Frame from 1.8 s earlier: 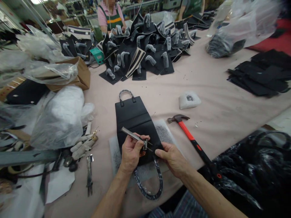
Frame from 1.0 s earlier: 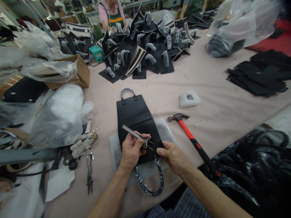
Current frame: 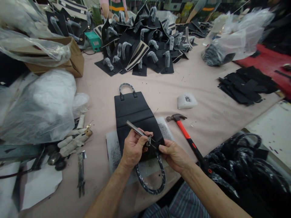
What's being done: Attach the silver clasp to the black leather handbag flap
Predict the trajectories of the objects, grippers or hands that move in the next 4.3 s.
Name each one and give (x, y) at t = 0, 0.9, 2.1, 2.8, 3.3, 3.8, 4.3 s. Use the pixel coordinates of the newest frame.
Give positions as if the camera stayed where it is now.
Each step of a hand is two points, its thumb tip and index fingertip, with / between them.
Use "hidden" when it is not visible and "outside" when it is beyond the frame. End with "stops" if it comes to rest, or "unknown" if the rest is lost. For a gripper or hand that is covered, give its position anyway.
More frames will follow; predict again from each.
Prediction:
black leather handbag panel with handles: (136, 122) (138, 120) (135, 115) stops
two-pronged metal punch tool: (140, 133) (141, 130) (140, 122) (143, 118) stops
left hand: (147, 134)/(143, 133) (147, 131)/(143, 131) (146, 119)/(141, 123) (149, 116)/(143, 120) (148, 117)/(143, 119) (148, 120)/(143, 120) (148, 120)/(143, 120)
right hand: (159, 148)/(153, 142) (160, 148)/(155, 145) (157, 138)/(151, 133) (157, 140)/(151, 130) (159, 137)/(151, 129) (160, 138)/(151, 131) (159, 138)/(150, 132)

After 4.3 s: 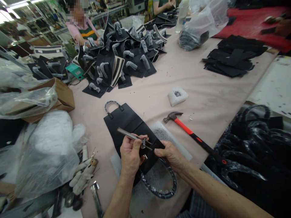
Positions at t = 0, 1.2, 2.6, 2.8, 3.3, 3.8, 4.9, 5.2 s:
red and black claw hammer: (194, 136) (194, 136) (194, 136) (194, 136) (194, 136) (195, 136) (236, 131) (273, 125)
two-pronged metal punch tool: (134, 137) (144, 137) (154, 147) (154, 147) (149, 149) (153, 149) (155, 148) (155, 146)
left hand: (140, 138)/(137, 138) (153, 140)/(149, 139) (161, 149)/(158, 145) (161, 150)/(158, 145) (157, 151)/(157, 147) (158, 150)/(158, 146) (159, 152)/(160, 149) (158, 152)/(160, 151)
right hand: (155, 153)/(148, 146) (163, 158)/(157, 151) (181, 179)/(178, 181) (186, 174)/(180, 175) (206, 140)/(202, 138) (205, 142)/(202, 141) unknown

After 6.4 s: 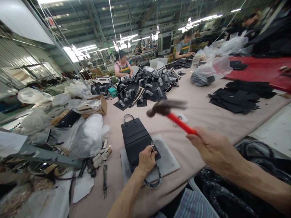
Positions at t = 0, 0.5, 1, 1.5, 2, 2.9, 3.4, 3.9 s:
red and black claw hammer: (192, 132) (191, 150) (192, 159) stops
two-pronged metal punch tool: (153, 147) (153, 148) (153, 148) (129, 146) (118, 159) (120, 178) (123, 159) (122, 159)
left hand: (154, 152)/(155, 152) (155, 152)/(156, 152) (156, 152)/(157, 151) (133, 145)/(133, 148) (121, 159)/(121, 158) (125, 179)/(127, 175) (129, 162)/(128, 159) (128, 159)/(128, 158)
right hand: (188, 142)/(193, 148) (188, 149)/(193, 159) (158, 165)/(155, 158) stops

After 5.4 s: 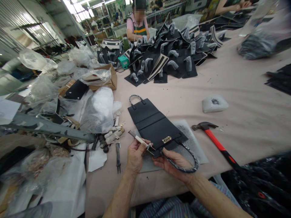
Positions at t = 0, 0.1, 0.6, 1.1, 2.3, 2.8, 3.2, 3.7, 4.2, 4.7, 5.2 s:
two-pronged metal punch tool: (141, 141) (140, 141) (139, 139) (139, 140) (139, 136) (143, 140) (144, 143) (147, 145) (149, 148) (151, 149) (152, 149)
left hand: (146, 143)/(146, 142) (146, 142)/(145, 141) (143, 140)/(143, 140) (145, 142)/(143, 140) (146, 138)/(145, 139) (150, 145)/(149, 143) (150, 147)/(150, 144) (152, 149)/(153, 146) (153, 152)/(153, 147) (155, 153)/(155, 148) (156, 153)/(156, 148)
right hand: (163, 151)/(156, 150) (160, 151)/(155, 149) (161, 157)/(156, 153) (161, 155)/(156, 151) (159, 155)/(154, 151) (160, 159)/(155, 154) (159, 159)/(156, 156) (170, 174)/(165, 175) (185, 190)/(179, 191) (186, 200)/(185, 212) (166, 158)/(166, 159)

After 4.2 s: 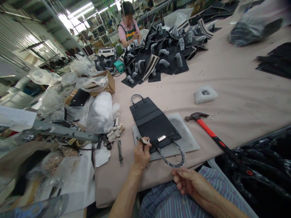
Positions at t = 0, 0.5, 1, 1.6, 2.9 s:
right hand: (176, 172)/(173, 174) (175, 179)/(176, 190) (159, 148)/(160, 149) (160, 146)/(161, 148) (214, 135)/(218, 134)

